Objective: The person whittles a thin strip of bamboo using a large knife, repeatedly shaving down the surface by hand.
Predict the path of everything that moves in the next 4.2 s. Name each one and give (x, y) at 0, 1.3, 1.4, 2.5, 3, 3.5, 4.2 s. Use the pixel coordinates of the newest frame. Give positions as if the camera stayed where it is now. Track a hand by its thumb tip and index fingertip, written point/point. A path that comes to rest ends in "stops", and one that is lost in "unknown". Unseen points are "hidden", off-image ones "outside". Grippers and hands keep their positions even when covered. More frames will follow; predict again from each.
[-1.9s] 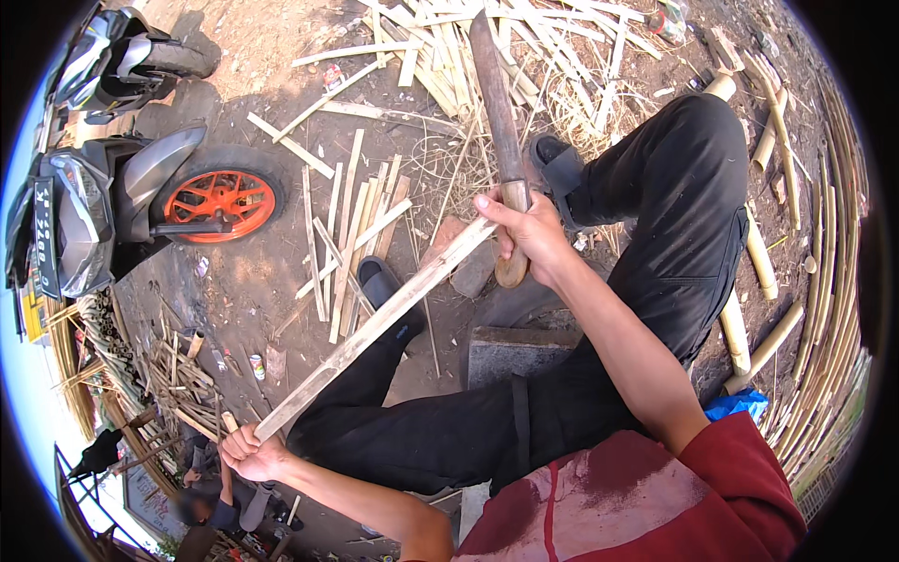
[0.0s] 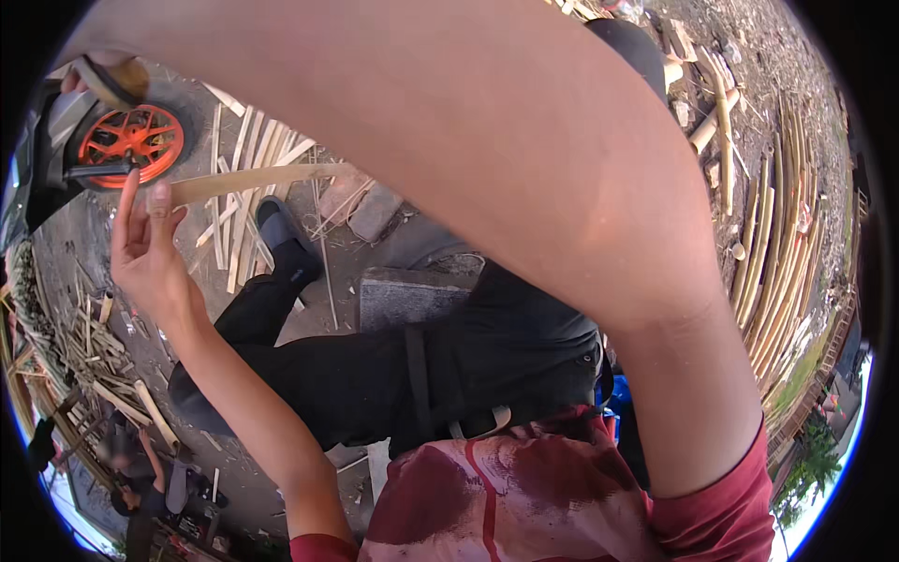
large knife with wooden handle: (110, 81) (196, 175) (193, 173) (237, 191) (224, 199) (218, 198) (276, 202)
thin flat bamboo strip: (267, 176) (245, 218) (245, 215) (246, 213) (241, 219) (244, 223) (250, 215)
left hand: (185, 176)/(163, 164) (206, 236)/(210, 233) (207, 234)/(213, 234) (200, 242)/(208, 272) (187, 253)/(199, 285) (189, 253)/(200, 287) (143, 260)/(174, 265)
right hand: (78, 77)/(91, 84) (279, 241)/(306, 291) (274, 240)/(300, 290) (293, 238)/(324, 278) (288, 241)/(320, 281) (298, 242)/(331, 275) (313, 236)/(339, 264)

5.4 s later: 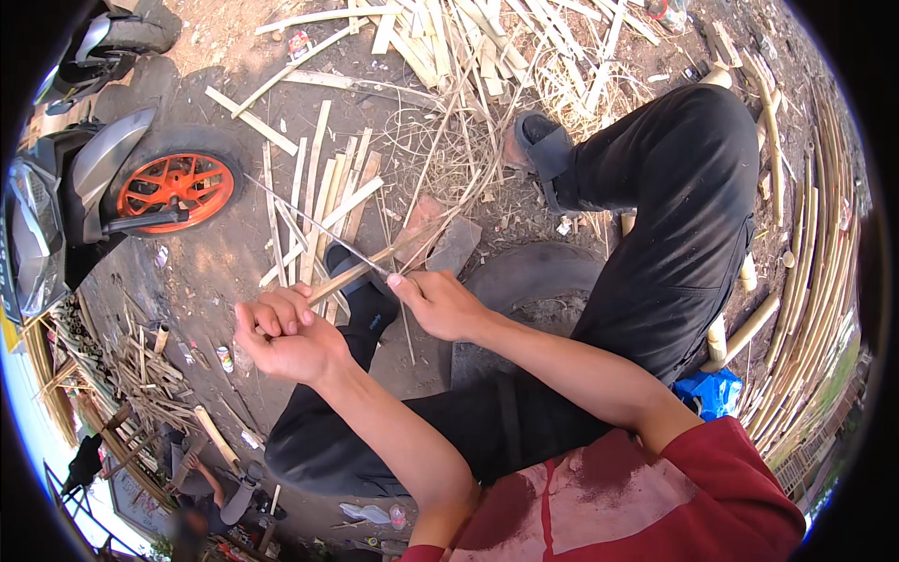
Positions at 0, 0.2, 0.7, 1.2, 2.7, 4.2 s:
large knife with wooden handle: (337, 240) (363, 244) (389, 237) (360, 245) (477, 243) (458, 255)
thin flat bamboo strip: (358, 271) (356, 278) (362, 278) (360, 281) (365, 292) (357, 300)
left hand: (231, 310)/(268, 329) (237, 332)/(274, 348) (244, 330)/(282, 349) (246, 322)/(282, 347) (250, 356)/(279, 372) (257, 353)/(287, 366)
right hand: (398, 273)/(418, 298) (404, 282)/(429, 304) (423, 275)/(452, 293) (422, 273)/(448, 295) (497, 266)/(520, 276) (469, 272)/(493, 304)

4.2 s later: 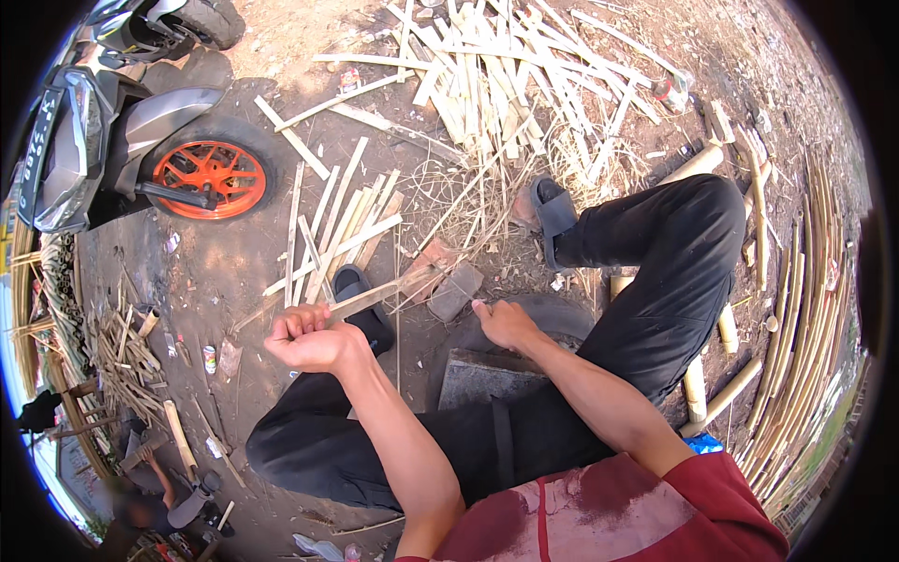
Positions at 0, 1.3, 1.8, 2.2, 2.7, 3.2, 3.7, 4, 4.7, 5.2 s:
large knife with wooden handle: (461, 287) (417, 290) (480, 295) (432, 291) (357, 257) (340, 266) (324, 282) (356, 256) (363, 258) (445, 269)
thin flat bamboo strip: (375, 295) (375, 294) (376, 296) (366, 295) (389, 281) (382, 283) (384, 272) stops
left hand: (272, 324)/(296, 342) (265, 319)/(286, 330) (260, 320)/(281, 333) (255, 328)/(281, 319) (345, 302)/(337, 284) (355, 305)/(345, 293) (331, 295)/(325, 294) (347, 292)/(343, 284) (332, 296)/(320, 286) (326, 307)/(315, 297)
right hand: (469, 302)/(486, 336) (471, 319)/(485, 335) (500, 313)/(516, 333) (465, 317)/(482, 340) (426, 308)/(441, 348) (428, 324)/(450, 360) (411, 328)/(442, 353) (437, 305)/(459, 341) (433, 299)/(460, 332) (463, 293)/(483, 325)

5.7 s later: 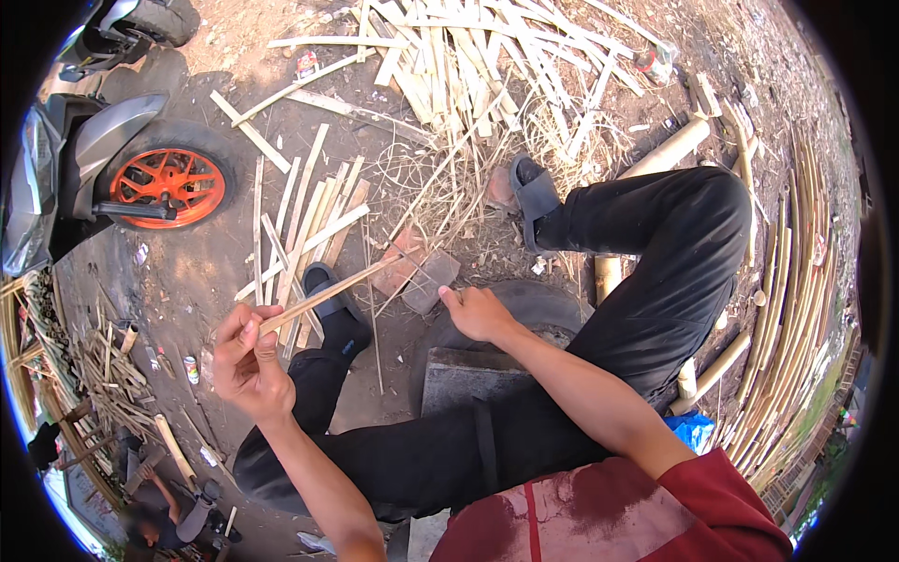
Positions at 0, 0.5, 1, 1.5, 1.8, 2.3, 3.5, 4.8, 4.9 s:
large knife with wooden handle: (423, 270) (436, 275) (269, 269) (335, 271) (413, 276) (324, 242) (455, 274) (486, 189) (498, 174)
thin flat bamboo strip: (341, 285) (321, 288) (340, 296) (340, 290) (334, 286) (340, 277) (321, 287) (338, 260) (362, 278)
left hand: (267, 331)/(251, 325) (260, 318)/(243, 314) (287, 328)/(278, 322) (282, 327)/(268, 319) (269, 321)/(259, 315) (261, 318)/(250, 310) (225, 326)/(219, 318) (190, 383)/(197, 361) (201, 402)/(205, 377)
right hand: (445, 288)/(464, 313) (451, 286)/(465, 315) (357, 322)/(384, 363) (395, 316)/(426, 347) (432, 297)/(457, 328) (392, 286)/(414, 316) (468, 285)/(490, 319) (457, 214)/(453, 230) (460, 197)/(452, 208)

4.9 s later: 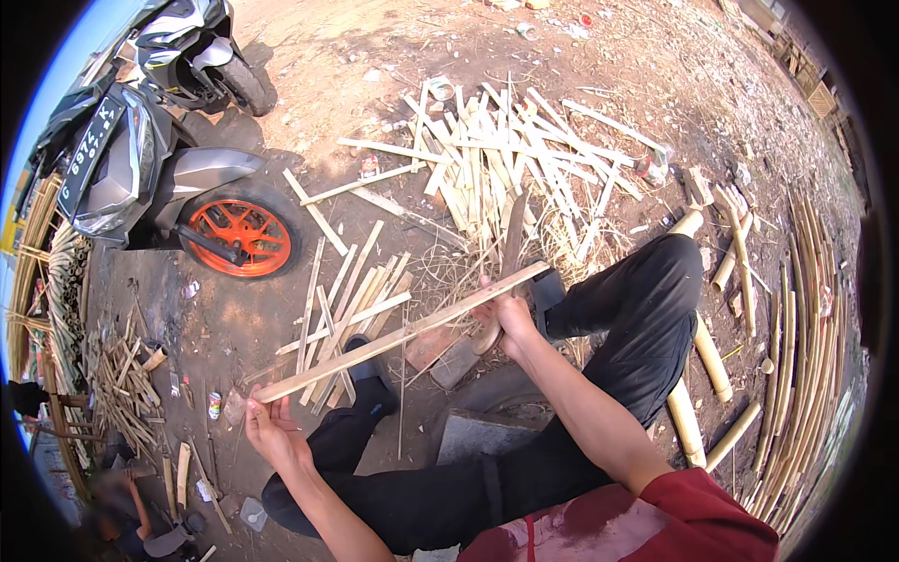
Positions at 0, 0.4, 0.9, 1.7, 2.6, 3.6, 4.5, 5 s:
large knife with wooden handle: (508, 267) (514, 282) (508, 214) (444, 300) (403, 339) (481, 353) (389, 348) (421, 344)
thin flat bamboo strip: (405, 333) (445, 338) (465, 274) (393, 323) (380, 348) (375, 349) (391, 353) (388, 354)
left hand: (246, 404)/(254, 388) (325, 443)/(327, 427) (378, 387)/(363, 366) (352, 330)/(346, 325) (322, 364)/(314, 362) (308, 360)/(299, 359) (346, 368)/(339, 362) (342, 369)/(334, 364)
right hand: (480, 282)/(474, 293) (498, 284)/(486, 293) (462, 283)/(471, 284) (456, 331)/(466, 358) (431, 363)/(450, 390) (486, 358)/(503, 384) (434, 372)/(458, 398) (456, 371)/(475, 392)

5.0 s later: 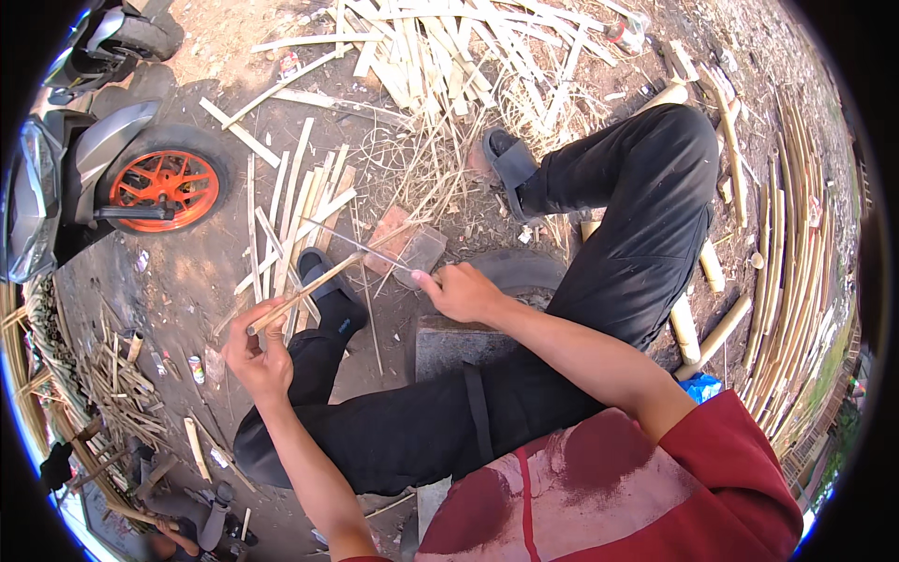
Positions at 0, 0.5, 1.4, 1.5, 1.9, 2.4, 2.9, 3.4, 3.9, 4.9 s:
large knife with wooden handle: (371, 250) (363, 253) (406, 260) (398, 253) (420, 251) (414, 257) (427, 245) (399, 211) (430, 169) (522, 57)
thin flat bamboo strip: (329, 275) (326, 279) (334, 285) (322, 282) (333, 284) (330, 273) (328, 273) (278, 268) (287, 238) (287, 238)
left hand: (277, 311)/(268, 307) (272, 319)/(264, 314) (286, 313)/(276, 308) (271, 307)/(263, 305) (275, 303)/(266, 301) (274, 298)/(266, 296) (270, 310)/(259, 306) (176, 311)/(177, 311) (223, 358)/(232, 363) (326, 97)/(322, 106)
right hand: (416, 276)/(445, 295) (407, 272)/(437, 290) (438, 271)/(464, 289) (429, 268)/(458, 285) (451, 263)/(476, 277) (450, 276)/(471, 288) (443, 250)/(470, 288) (433, 235)/(458, 275) (452, 177)/(448, 224) (545, 89)/(517, 112)

